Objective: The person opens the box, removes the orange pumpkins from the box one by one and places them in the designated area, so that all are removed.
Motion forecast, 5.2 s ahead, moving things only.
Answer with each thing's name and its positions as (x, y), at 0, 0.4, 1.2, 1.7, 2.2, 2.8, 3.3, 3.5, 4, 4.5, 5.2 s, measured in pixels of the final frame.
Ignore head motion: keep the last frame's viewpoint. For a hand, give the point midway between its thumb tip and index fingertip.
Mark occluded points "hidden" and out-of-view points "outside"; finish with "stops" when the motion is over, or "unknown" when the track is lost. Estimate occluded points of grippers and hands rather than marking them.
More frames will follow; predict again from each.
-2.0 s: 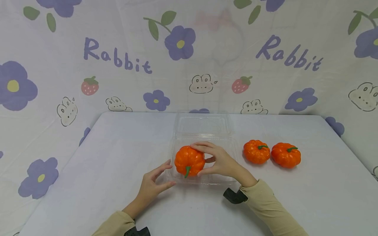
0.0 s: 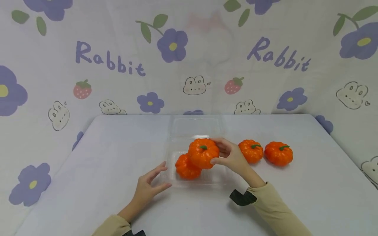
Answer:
orange pumpkin with green stem: (203, 153) (207, 156) (229, 161) (242, 164) (252, 169) (252, 174) (255, 174) stops
right hand: (210, 146) (214, 149) (235, 154) (246, 159) (255, 163) (257, 168) (258, 167) (258, 167) (257, 166) (260, 161) (234, 140)

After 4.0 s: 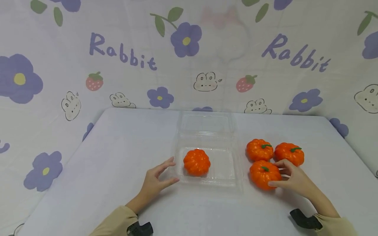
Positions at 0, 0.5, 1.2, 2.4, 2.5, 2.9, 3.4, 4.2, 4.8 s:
orange pumpkin with green stem: (197, 163) (197, 163) (197, 163) (196, 163) (196, 163) (197, 162) (203, 161) (212, 161) (218, 158)
right hand: (267, 167) (270, 162) (245, 139) (193, 154) (193, 155) (195, 158) (201, 155) (213, 154) (226, 155)

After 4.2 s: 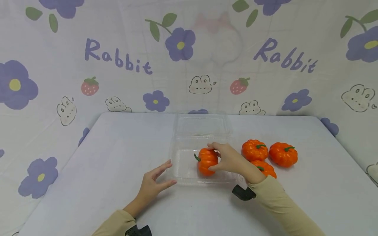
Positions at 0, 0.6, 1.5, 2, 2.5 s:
orange pumpkin with green stem: (208, 162) (214, 159) (261, 157) (286, 167) (295, 174)
right hand: (209, 155) (221, 156) (268, 157) (291, 168) (299, 174)

